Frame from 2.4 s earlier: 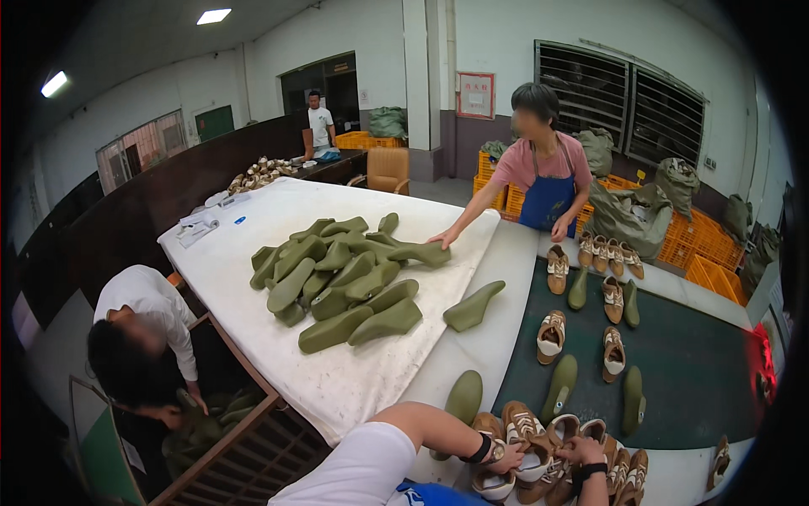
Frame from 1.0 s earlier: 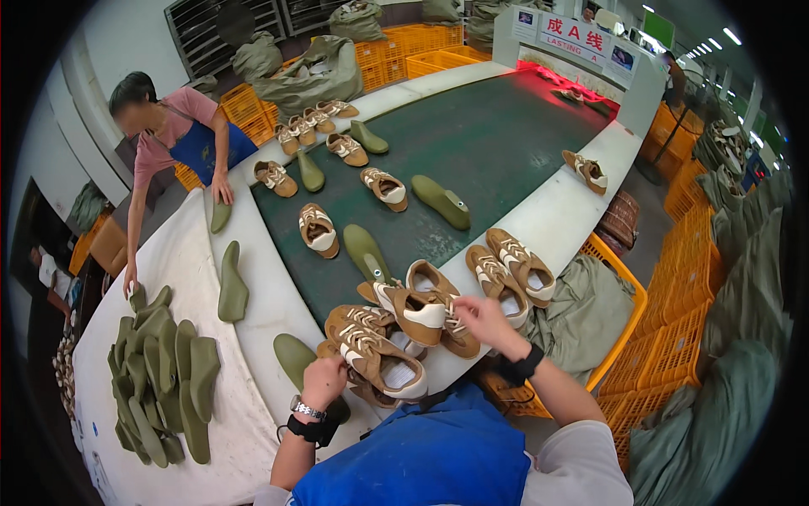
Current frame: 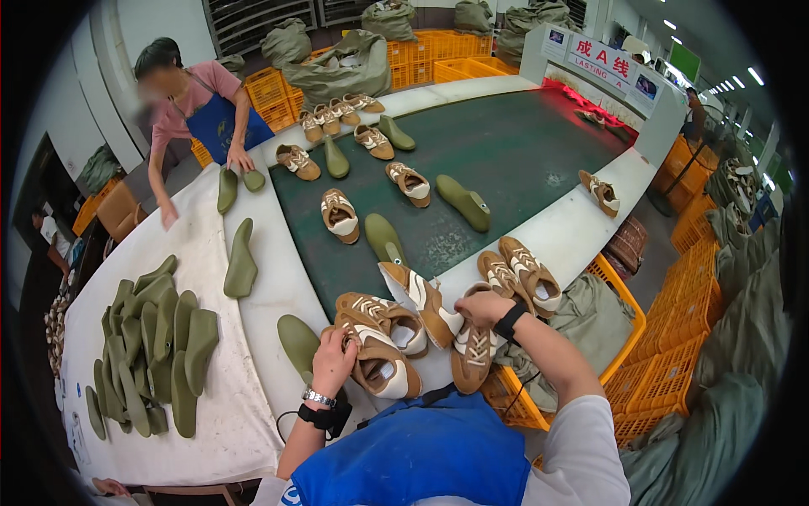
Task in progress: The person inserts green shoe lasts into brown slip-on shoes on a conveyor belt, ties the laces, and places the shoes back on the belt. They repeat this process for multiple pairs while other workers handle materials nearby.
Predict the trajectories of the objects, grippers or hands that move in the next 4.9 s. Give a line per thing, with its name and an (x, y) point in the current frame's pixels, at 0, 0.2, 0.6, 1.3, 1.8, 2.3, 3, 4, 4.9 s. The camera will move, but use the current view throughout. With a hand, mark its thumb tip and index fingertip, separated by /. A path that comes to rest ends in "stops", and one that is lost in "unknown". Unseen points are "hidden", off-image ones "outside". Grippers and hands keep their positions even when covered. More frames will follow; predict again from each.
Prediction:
brown sneaker with white stripes: (377, 359) (376, 360) (376, 360) (375, 367) (379, 365) (375, 367) (407, 349) (371, 353) (265, 383)
brown sneaker with white stripes: (421, 304) (421, 304) (421, 304) (421, 304) (410, 289) (390, 291) (469, 310) (453, 320) (453, 320)
brown sneaker with white stripes: (475, 342) (481, 346) (486, 348) (486, 292) (478, 285) stops
right hand: (470, 320)/(460, 309) (486, 318)/(477, 311) (488, 356)/(471, 329) (471, 282)/(475, 281) (430, 310)/(429, 287) (418, 317)/(409, 304) (483, 319)/(490, 301) (386, 372)/(389, 357) (295, 398)/(275, 392)

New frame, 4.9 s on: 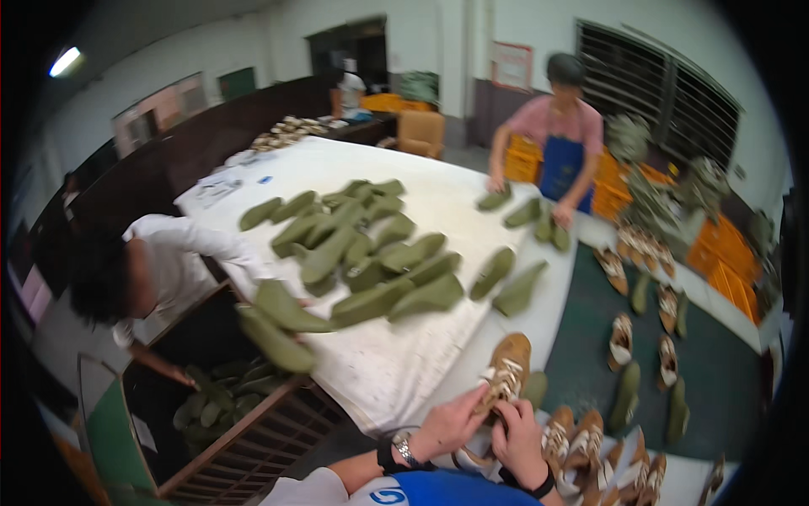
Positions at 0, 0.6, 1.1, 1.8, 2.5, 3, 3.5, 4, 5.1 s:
brown sneaker with white stripes: (496, 392) (439, 400) (434, 371) (424, 390) (514, 402) (634, 453) (634, 471) (634, 456) (601, 421)
green shoe last: (532, 392) (532, 392) (532, 392) (532, 392) (532, 392) (530, 417) (571, 375) (617, 373) (617, 373)
green shoe last: (274, 339) (274, 339) (274, 339) (274, 339) (274, 339) (274, 339) (274, 339) (274, 339) (453, 376)
left hand: (482, 414)/(482, 382) (424, 404)/(430, 388) (438, 408)/(440, 388) (438, 417)/(442, 409) (457, 418)/(471, 390) (507, 445)/(516, 412) (566, 387)/(570, 363) (592, 412)/(595, 402) (455, 391)/(448, 361)
right hand: (499, 421)/(497, 405) (452, 426)/(445, 423) (454, 405)/(454, 397) (452, 421)/(462, 393) (517, 425)/(529, 399) (639, 470)/(654, 454) (626, 498)/(637, 487) (631, 485)/(641, 474) (602, 463)/(603, 453)

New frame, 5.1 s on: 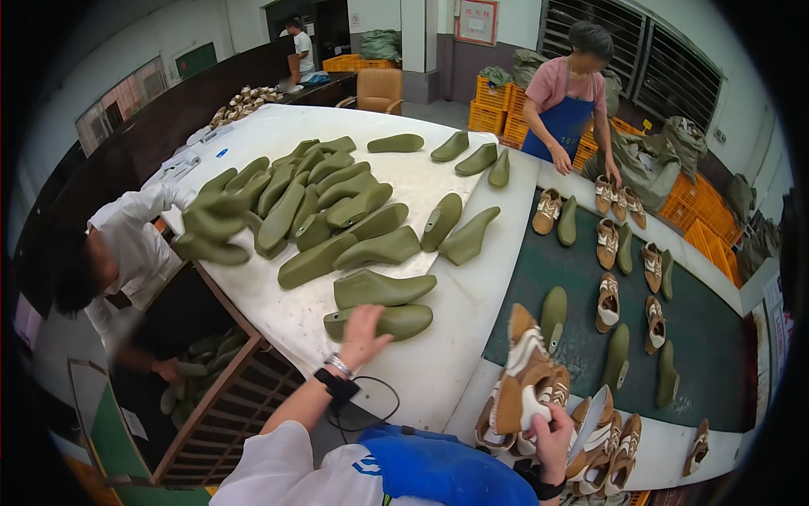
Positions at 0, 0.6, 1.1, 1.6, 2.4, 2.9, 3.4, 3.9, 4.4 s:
brown sneaker with white stripes: (526, 373) (528, 379) (531, 374) (543, 302) (554, 277) stops
green shoe last: (379, 323) (423, 336) (423, 336) (449, 346) (453, 345) (474, 360) (481, 345) stops
green shoe last: (382, 288) (394, 299) (408, 311) (424, 315) (420, 323) (443, 343) (456, 336) stops
left hand: (390, 338)/(381, 309) (393, 301)/(386, 291) (401, 326)/(396, 309) (444, 372)/(434, 343) (417, 343)/(404, 319) (435, 359)/(428, 334) (445, 361)/(439, 346) (462, 279)/(460, 242) (456, 276)/(447, 241)
right hand: (533, 418)/(535, 408) (539, 414)/(539, 407) (538, 406)/(538, 400) (541, 307)/(545, 304) (422, 368)/(426, 346) (441, 383)/(455, 356) (431, 370)/(445, 347) (435, 376)/(445, 355) (438, 372)/(449, 354)

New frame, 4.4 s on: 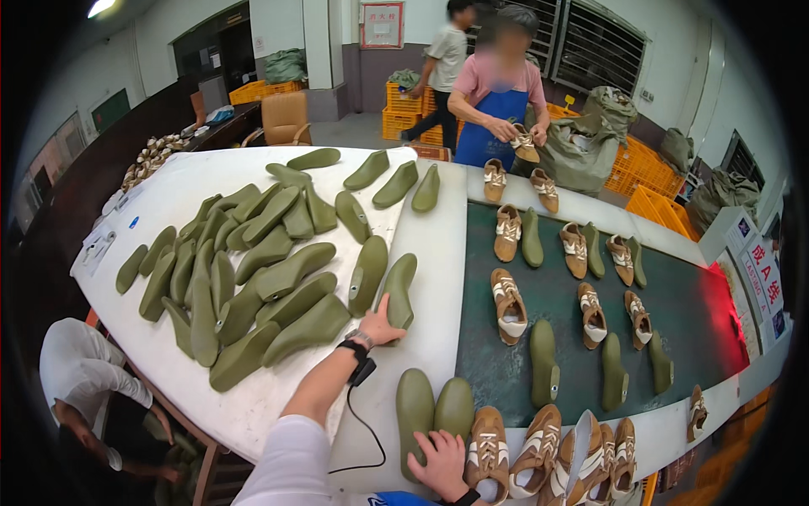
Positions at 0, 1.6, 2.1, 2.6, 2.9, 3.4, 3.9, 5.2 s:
brown sneaker with white stripes: (488, 455) (482, 442) (480, 453) (490, 473) (499, 478) (491, 476) (489, 472) (484, 333)
green shoe last: (397, 293) (373, 381) (366, 380) stops
green shoe last: (367, 276) (332, 392) stops
left hand: (402, 335)/(382, 296) (367, 448)/(372, 422) (463, 465)/(466, 439) (473, 485)/(474, 476) (469, 489)/(476, 475) (454, 491)/(489, 483) (448, 492)/(472, 489) (429, 444)/(419, 425)
right hand: (412, 455)/(419, 436) (451, 468)/(455, 457) (453, 492)/(461, 484) (477, 495)/(488, 475) outside/(481, 500) (491, 496)/(505, 484) (503, 486)/(527, 470) (481, 344)/(486, 332)

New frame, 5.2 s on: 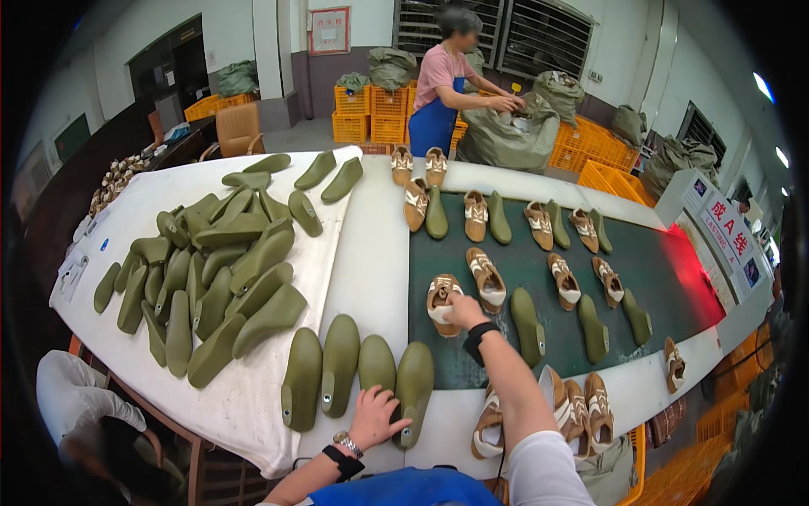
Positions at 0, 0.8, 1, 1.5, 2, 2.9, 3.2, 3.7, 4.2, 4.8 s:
brown sneaker with white stripes: (445, 304) (442, 301) (442, 301) (442, 295) (424, 295) (448, 306) stops
brown sneaker with white stripes: (549, 395) (549, 395) (549, 395) (549, 395) (549, 395) (549, 395) (549, 395) (549, 395) (549, 395) (531, 446)
green shoe last: (413, 392) (413, 392) (413, 392) (413, 392) (413, 392) (443, 378) (476, 342) (476, 334) (464, 335) (498, 353)
left hand: (408, 420)/(395, 402) (403, 418)/(392, 402) (403, 416)/(391, 403) (402, 418)/(391, 406) (399, 419)/(390, 407) (385, 408)/(387, 402) (385, 409)/(387, 402) (384, 409)/(387, 403) (383, 407)/(385, 401) (378, 404)/(380, 399)
right hand: (445, 317)/(448, 305) (443, 367)/(443, 360) (426, 385)/(423, 374) (446, 329)/(447, 318) (417, 329)/(422, 313) (423, 407)/(423, 401) (470, 361)/(469, 353) (467, 361)/(463, 352) (462, 361)/(457, 354) (514, 435)/(514, 418)

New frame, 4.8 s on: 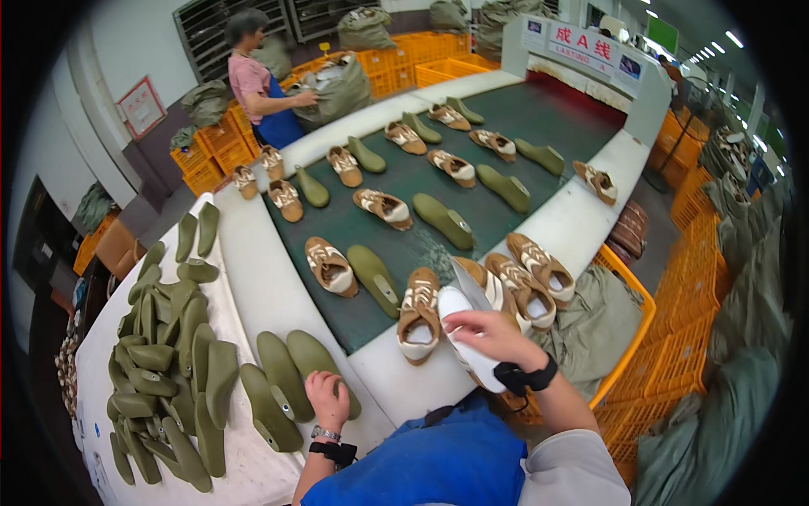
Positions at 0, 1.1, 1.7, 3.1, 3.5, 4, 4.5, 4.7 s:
brown sneaker with white stripes: (418, 315) (425, 357) (422, 355) (392, 356) (379, 362) (356, 346) (340, 364) (339, 366)
left hand: (340, 386)/(338, 380) (430, 410)/(431, 396) (410, 374)/(402, 363) (385, 389)/(395, 364) (378, 403)/(388, 395) (344, 368)/(319, 339) (345, 370)/(370, 360) (352, 380)/(376, 366)
right hand: (455, 335)/(445, 321) (475, 378)/(480, 360) (427, 377)/(419, 358) (414, 375)/(412, 352) (418, 368)/(427, 341) (414, 361)/(411, 332) (377, 400)/(370, 345) (381, 403)/(374, 345)

